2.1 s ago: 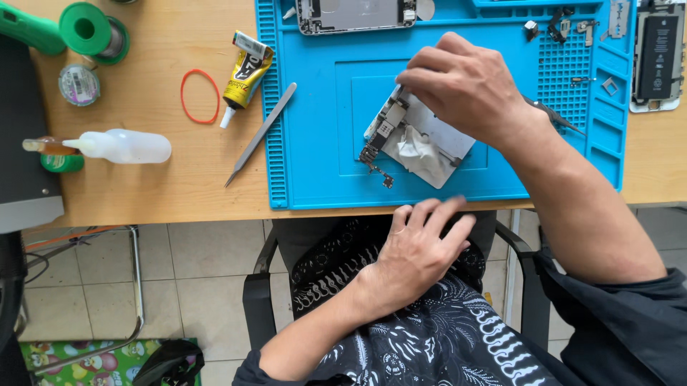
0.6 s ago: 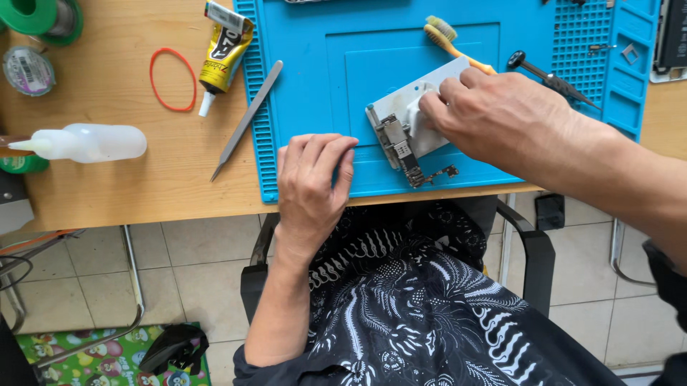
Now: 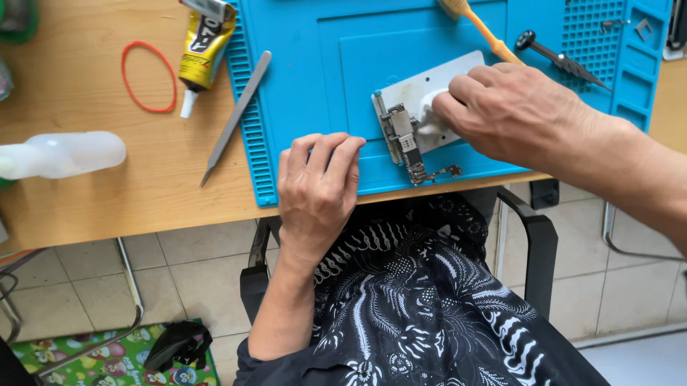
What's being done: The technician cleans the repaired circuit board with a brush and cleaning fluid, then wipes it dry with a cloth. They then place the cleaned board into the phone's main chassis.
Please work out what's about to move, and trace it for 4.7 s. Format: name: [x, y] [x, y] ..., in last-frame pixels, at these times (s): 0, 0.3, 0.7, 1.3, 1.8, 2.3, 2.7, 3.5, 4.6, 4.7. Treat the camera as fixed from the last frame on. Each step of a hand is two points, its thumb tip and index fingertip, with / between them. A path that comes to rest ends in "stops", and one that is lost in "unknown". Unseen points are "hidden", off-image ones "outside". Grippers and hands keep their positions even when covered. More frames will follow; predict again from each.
white cleaning cloth: [429, 114] [424, 108] [429, 107] [430, 107] [438, 104] [512, 79] [503, 158] [419, 235] [444, 194] [441, 211]
left hand: [354, 148]/[361, 139] [358, 146]/[361, 139] [359, 149]/[362, 139] [354, 151]/[363, 146] [392, 142]/[384, 139] [457, 97]/[464, 80] [510, 191]/[508, 169] [394, 232]/[408, 197] [419, 210]/[426, 185] [414, 210]/[423, 208]
right hand: [459, 100]/[467, 111] [444, 110]/[466, 115] [438, 107]/[482, 120] [494, 89]/[499, 90] [457, 125]/[468, 99] [512, 103]/[515, 91] [493, 178]/[508, 153] [447, 250]/[446, 256] [468, 219]/[499, 169] [468, 230]/[505, 190]

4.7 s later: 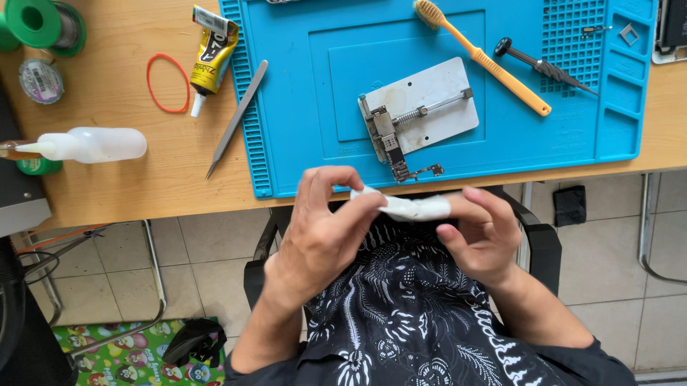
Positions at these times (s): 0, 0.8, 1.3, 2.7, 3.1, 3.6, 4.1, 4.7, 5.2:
white cleaning cloth: [408, 207] [418, 208] [440, 114] [441, 108] [340, 71] [326, 80] [357, 100] [414, 94] [417, 90]
metal holder with clamped circuit board: [419, 110] [419, 110] [436, 111] [421, 113] stops
left hand: [377, 203]/[383, 201] [413, 211]/[414, 179] [420, 101]/[435, 92] [431, 121]/[413, 112] [356, 98]/[339, 112] [322, 91]/[308, 91] [353, 115]/[350, 103] [376, 80]/[349, 19] [286, 126]/[290, 109]
right hand: [439, 229]/[472, 190] [406, 197]/[399, 188] [483, 104]/[480, 89] [490, 110]/[484, 81] [441, 94]/[458, 100] [461, 96]/[464, 77] [417, 125]/[414, 76] [436, 113]/[436, 76] [444, 99]/[436, 102]

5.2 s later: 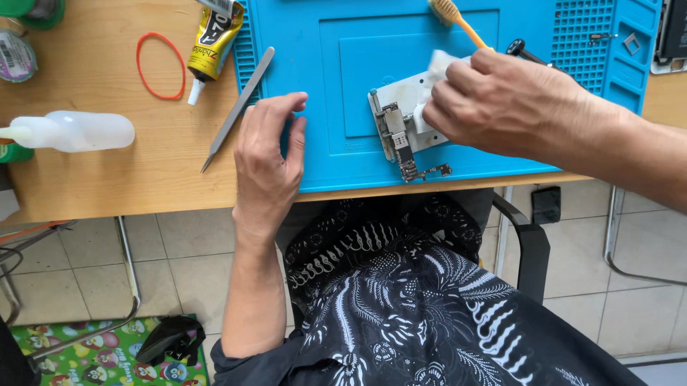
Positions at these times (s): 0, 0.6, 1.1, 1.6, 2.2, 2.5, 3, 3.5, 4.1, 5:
white cleaning cloth: [433, 86] [422, 111] [439, 106] [433, 104] [431, 106] [458, 99] [459, 108] [460, 116] [464, 107] [321, 76]
metal holder with clamped circuit board: [419, 113] [419, 113] [419, 113] [419, 113] [419, 113] [419, 113] [419, 113] [435, 123] [432, 121] [432, 112]
left hand: [300, 117]/[305, 99] [291, 114]/[307, 109] [313, 117]/[313, 113] [312, 118]/[314, 114] [331, 122]/[335, 112] [450, 104]/[453, 102] [448, 103]/[449, 105] [440, 107]/[434, 112] [443, 110]/[438, 115] [392, 138]/[389, 97]
right hand: [460, 96]/[452, 99] [446, 111]/[461, 115] [454, 107]/[442, 96] [481, 107]/[461, 108] [464, 118]/[455, 103] [461, 121]/[474, 113] [510, 123]/[518, 108] [474, 135]/[476, 81] [471, 134]/[475, 80] [398, 169]/[431, 150]

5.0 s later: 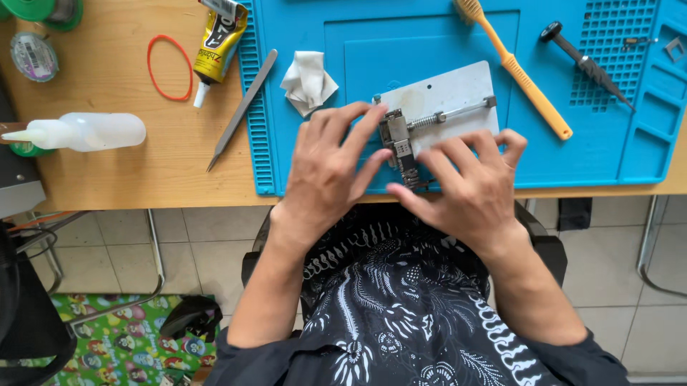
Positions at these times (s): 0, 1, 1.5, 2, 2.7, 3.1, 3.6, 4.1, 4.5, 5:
metal holder with clamped circuit board: [435, 116] [442, 111] [434, 114] [433, 106] [428, 101] [429, 103] [428, 102] [428, 102] [428, 102] [428, 115]
left hand: [384, 145]/[379, 104] [394, 142]/[391, 105] [373, 136]/[368, 126] [344, 135]/[353, 142] [350, 135]/[356, 143] [353, 135]/[357, 145] [356, 136]/[360, 146] [359, 137]/[361, 146] [360, 137]/[362, 145] [328, 121]/[332, 122]
right hand: [390, 177]/[425, 159] [404, 158]/[424, 164] [449, 140]/[449, 93] [433, 150]/[459, 118] [452, 136]/[477, 110] [451, 139]/[475, 110] [451, 137]/[476, 109] [452, 136]/[475, 107] [452, 137]/[474, 108] [429, 159]/[471, 136]

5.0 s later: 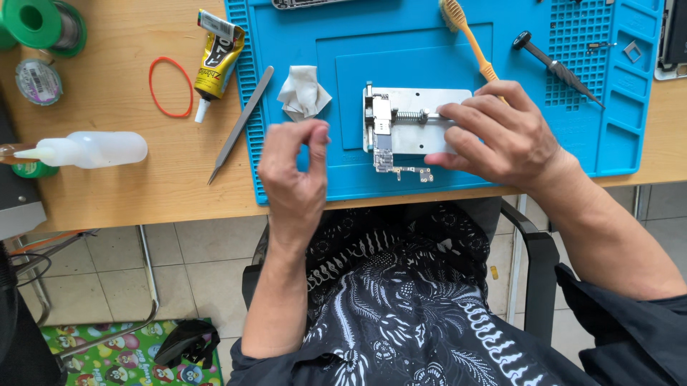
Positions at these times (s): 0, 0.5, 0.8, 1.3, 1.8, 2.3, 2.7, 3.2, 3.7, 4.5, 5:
white cleaning cloth: [304, 93] [380, 126] [430, 171] [420, 194] [424, 187] [419, 117] [405, 118] [415, 111] [417, 116] hidden hidden
left hand: [325, 130]/[328, 131] [364, 133]/[368, 122] [413, 178]/[424, 174] [407, 192]/[410, 188] [426, 204]/[433, 208] [325, 150]/[326, 145] [329, 150]/[326, 146] [329, 150]/[327, 147] [329, 153]/[322, 150] [424, 127]/[429, 122] [413, 127]/[423, 121]
right hand: [421, 161]/[458, 138] [432, 159]/[455, 132] [456, 200]/[421, 143] [409, 197]/[417, 179] [430, 172]/[425, 173] [438, 121]/[426, 116] [420, 124]/[427, 122] [433, 118]/[437, 117] [420, 132]/[452, 136] [441, 135]/[439, 121] [481, 153]/[480, 144]

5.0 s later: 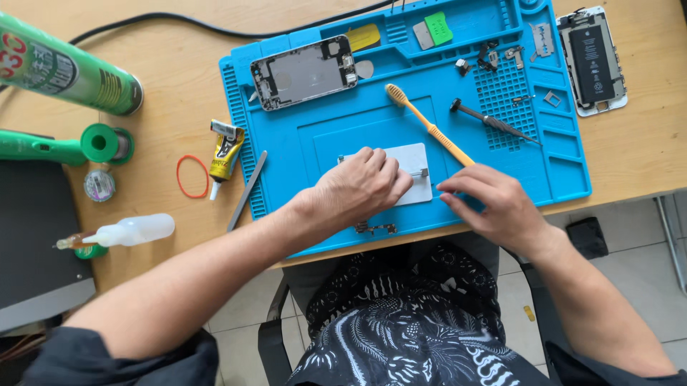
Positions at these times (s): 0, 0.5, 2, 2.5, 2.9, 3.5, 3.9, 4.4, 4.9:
white cleaning cloth: hidden hidden [422, 201] [402, 238] [397, 242] [458, 224] [475, 220] [379, 180] hidden
left hand: [381, 182]/[389, 177] [384, 180]/[384, 175] [410, 194]/[413, 180] [399, 233]/[388, 220] [392, 227]/[383, 229] [412, 167]/[427, 157] [423, 172]/[434, 141] [387, 181]/[387, 161] [376, 178]/[377, 176]
right hand: [440, 196]/[436, 189] [441, 194]/[438, 194] [428, 198]/[426, 177] [416, 225]/[413, 230] [420, 232]/[418, 235] [478, 218]/[469, 211] [486, 217]/[494, 209] [413, 169]/[406, 147] [450, 174]/[446, 174]

